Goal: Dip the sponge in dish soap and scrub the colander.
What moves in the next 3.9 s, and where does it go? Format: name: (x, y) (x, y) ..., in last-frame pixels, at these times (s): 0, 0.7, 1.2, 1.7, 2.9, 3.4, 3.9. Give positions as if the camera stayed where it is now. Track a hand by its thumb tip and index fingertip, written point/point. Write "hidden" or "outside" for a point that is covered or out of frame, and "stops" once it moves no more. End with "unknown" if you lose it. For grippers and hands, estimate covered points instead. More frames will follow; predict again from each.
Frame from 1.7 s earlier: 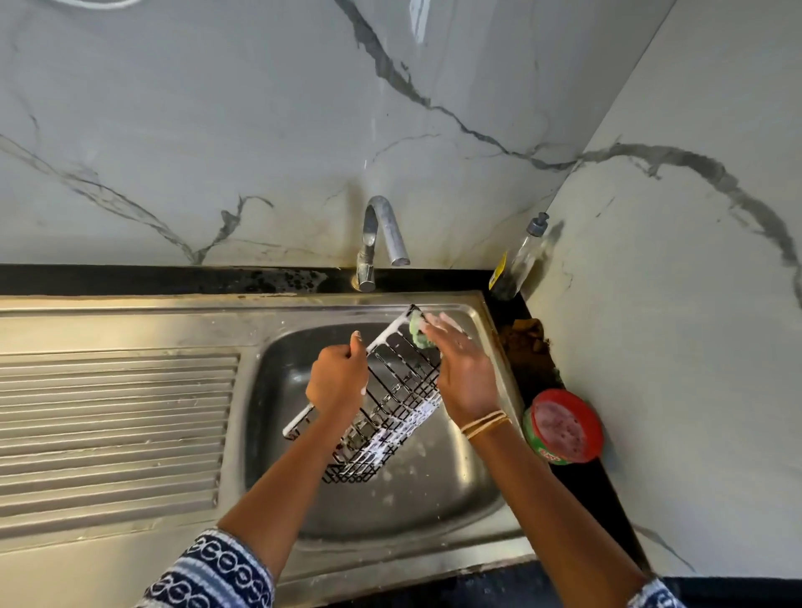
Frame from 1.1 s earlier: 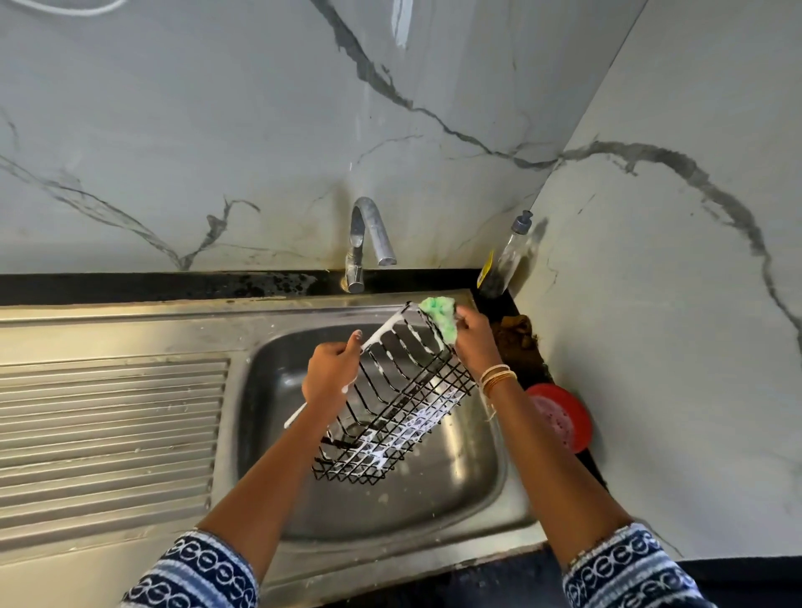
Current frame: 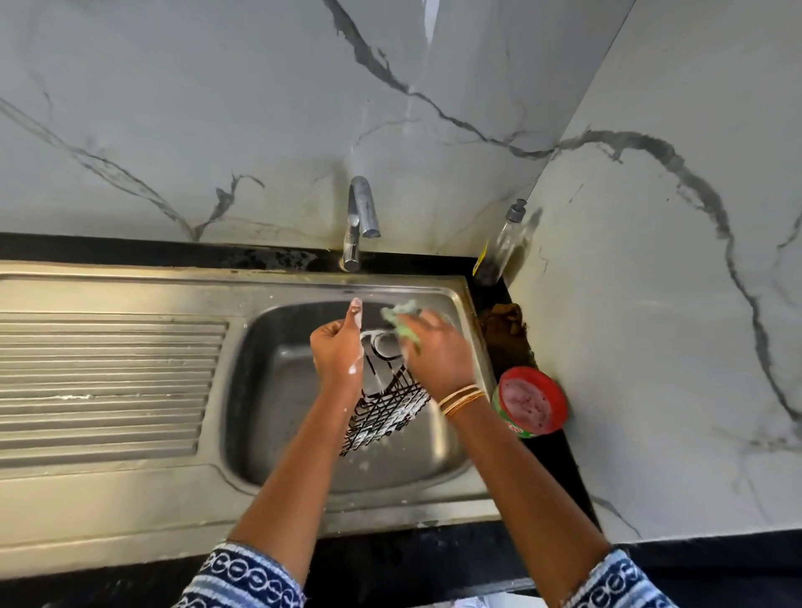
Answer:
black wire basket colander: (380, 395) (344, 382) (362, 364) (359, 364) (352, 368) (340, 377) (364, 380)
green sponge: (402, 320) (353, 338) (397, 308) (403, 311) (389, 345) (335, 341) (419, 317)
left hand: (357, 302)/(353, 338) (320, 316)/(310, 331) (300, 316)/(299, 334) (325, 309)/(318, 332) (312, 339)/(321, 347) (313, 341)/(317, 353) (295, 345)/(284, 356)
right hand: (415, 326)/(405, 305) (353, 339)/(352, 324) (390, 301)/(382, 303) (417, 311)/(416, 300) (403, 350)/(387, 330) (355, 358)/(335, 334) (429, 324)/(419, 314)

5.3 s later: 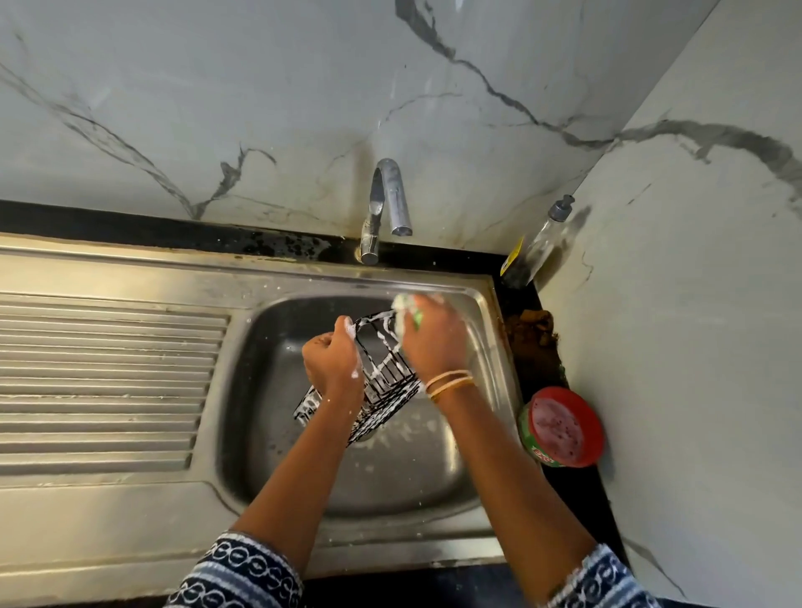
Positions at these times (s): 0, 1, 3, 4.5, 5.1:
black wire basket colander: (373, 376) (374, 364) (410, 360) (400, 368) (394, 355)
green sponge: (406, 313) (440, 337) (358, 324) (386, 305) (386, 294)
left hand: (345, 321)/(343, 353) (323, 323)/(325, 337) (349, 350)/(357, 368) (347, 351)/(360, 346) (341, 367)/(347, 328)
right hand: (410, 308)/(409, 299) (451, 327)/(452, 324) (363, 329)/(361, 314) (392, 320)/(385, 310) (406, 308)/(391, 306)

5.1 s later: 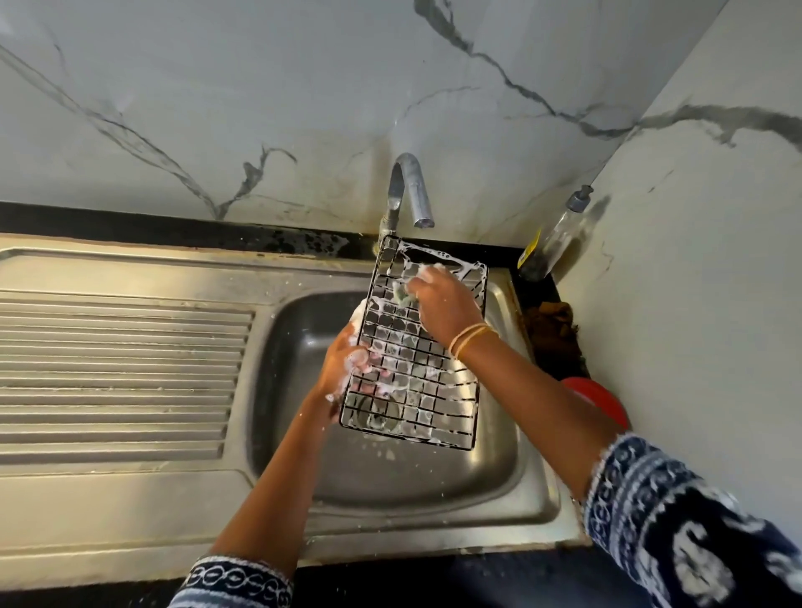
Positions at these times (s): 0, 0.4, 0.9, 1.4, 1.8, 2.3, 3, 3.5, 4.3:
black wire basket colander: (416, 347) (405, 340) (398, 344) (400, 342) (397, 357) (381, 323) (366, 312) (383, 320) (411, 369)
green sponge: (407, 287) (403, 336) (416, 290) (408, 422) (429, 334) (388, 403) (375, 389) (374, 397) (404, 308)
left hand: (365, 358)/(369, 322) (359, 361)/(349, 327) (382, 344)/(354, 294) (391, 348)/(354, 312) (389, 353)/(366, 301) (368, 343)/(340, 298) (356, 360)/(299, 316) (361, 369)/(327, 316) (397, 378)/(367, 328)
right hand: (427, 300)/(412, 299) (415, 349)/(405, 335) (432, 299)/(424, 295) (424, 419)/(402, 418) (438, 331)/(428, 331) (403, 403)/(385, 404) (386, 398)/(369, 399) (383, 393)/(383, 384) (422, 302)/(408, 308)

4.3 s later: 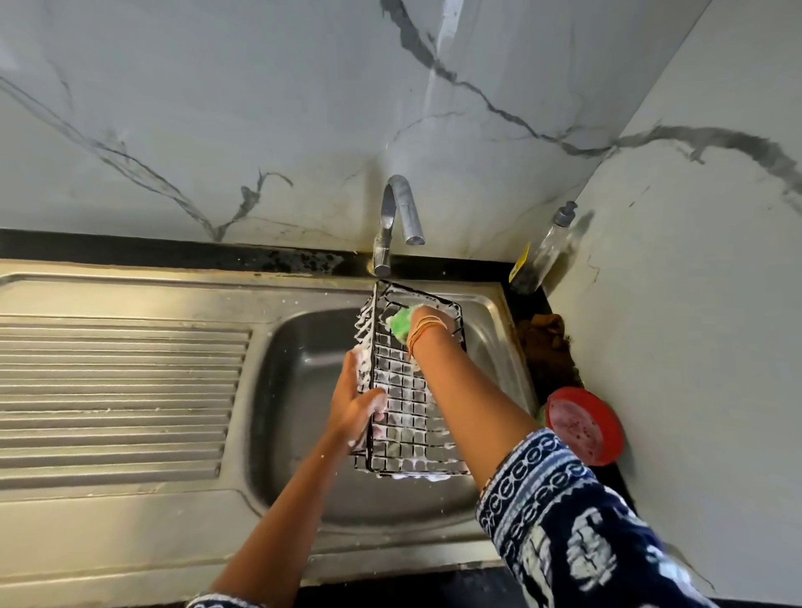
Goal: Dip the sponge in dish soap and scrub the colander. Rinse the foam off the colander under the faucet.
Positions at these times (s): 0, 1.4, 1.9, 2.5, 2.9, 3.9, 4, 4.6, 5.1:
black wire basket colander: (407, 382) (409, 388) (440, 403) (449, 411) (409, 390) (392, 372) (397, 368) (412, 340) (401, 320)
green sponge: (400, 323) (441, 322) (559, 383) (563, 416) (580, 425) stops
left hand: (393, 392)/(363, 344) (370, 392)/(363, 358) (405, 404)/(401, 381) (413, 409)/(407, 383) (356, 374)/(349, 364) (412, 362)/(355, 350) (430, 363)/(368, 350) (364, 267)/(366, 273) (363, 254)/(359, 266)
right hand: (417, 317)/(403, 323) (450, 320)/(458, 304) (574, 383)/(593, 368) (570, 407)/(577, 404) (468, 329)/(461, 327) (351, 288)/(342, 305) (359, 293)/(351, 306) (375, 280)/(376, 294) (411, 260)/(413, 291)

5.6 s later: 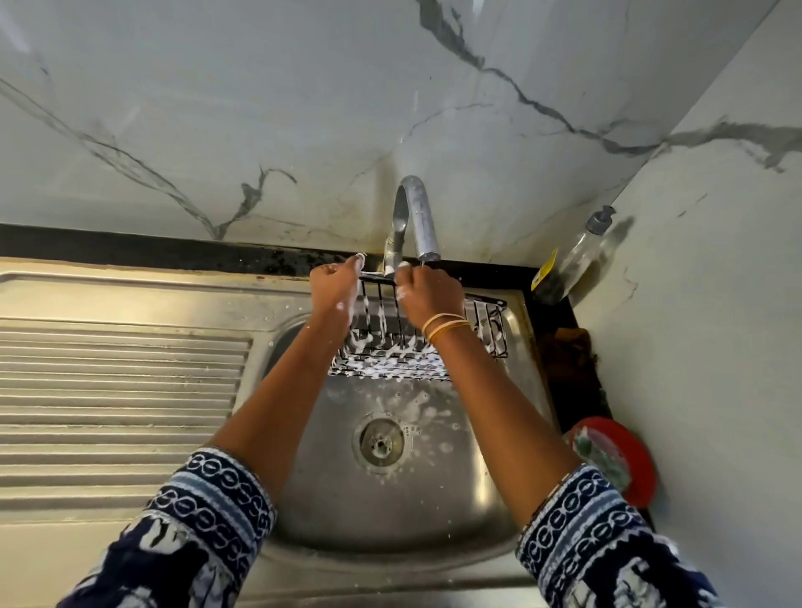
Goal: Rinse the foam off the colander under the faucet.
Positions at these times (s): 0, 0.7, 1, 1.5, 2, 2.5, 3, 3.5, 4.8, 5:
black wire basket colander: (403, 328) (403, 339) (418, 345) (405, 343) (404, 346) (406, 347) (426, 367) (444, 366) (394, 344) (389, 343)
left hand: (359, 260)/(352, 272) (375, 258)/(375, 279) (427, 262)/(399, 282) (416, 267)/(403, 295) (392, 274)/(392, 293) (411, 265)/(398, 288) (399, 275)/(396, 289) (426, 269)/(430, 284) (370, 241)/(372, 269) (373, 240)/(364, 268)
right hand: (403, 260)/(409, 288) (436, 282)/(435, 318) (429, 269)/(436, 299) (443, 267)/(457, 303) (428, 272)/(434, 302) (424, 280)/(431, 312) (471, 286)/(477, 305) (499, 297)/(495, 291) (373, 254)/(386, 270) (416, 258)/(427, 280)

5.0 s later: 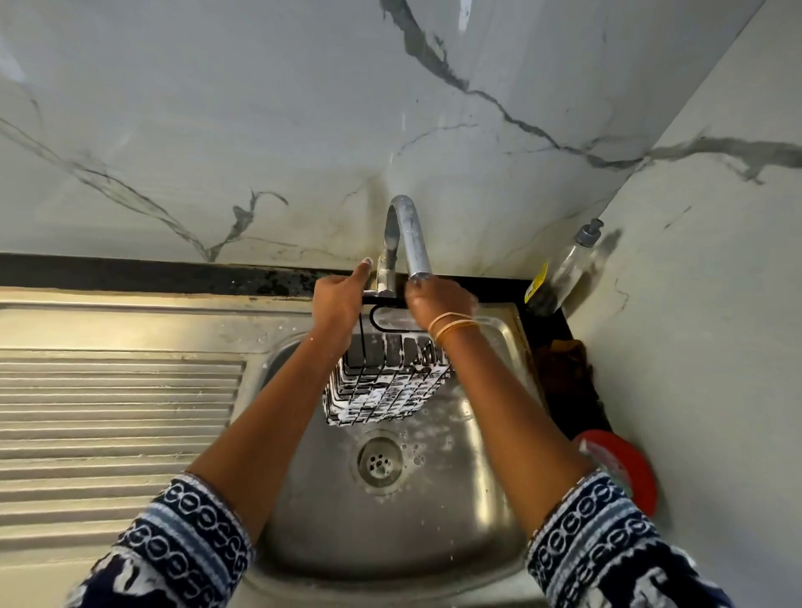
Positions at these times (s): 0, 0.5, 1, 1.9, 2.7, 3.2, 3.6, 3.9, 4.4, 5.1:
black wire basket colander: (386, 361) (400, 362) (407, 370) (413, 355) (394, 352) (411, 364) (405, 356) (395, 356) (403, 363) (401, 363)
left hand: (367, 258)/(358, 287) (388, 278)/(382, 314) (398, 275)/(386, 315) (347, 292)/(337, 302) (339, 294)/(336, 300) (357, 283)/(357, 296) (378, 279)/(365, 311) (369, 289)/(357, 319) (395, 281)/(393, 305) (398, 280)/(393, 311)
right hand: (411, 275)/(423, 296) (405, 282)/(409, 307) (413, 281)/(413, 319) (354, 355)/(376, 311) (369, 323)/(388, 293) (357, 286)/(371, 317) (409, 282)/(420, 305) (440, 282)/(455, 309) (428, 287)/(434, 315) (408, 283)/(404, 313)

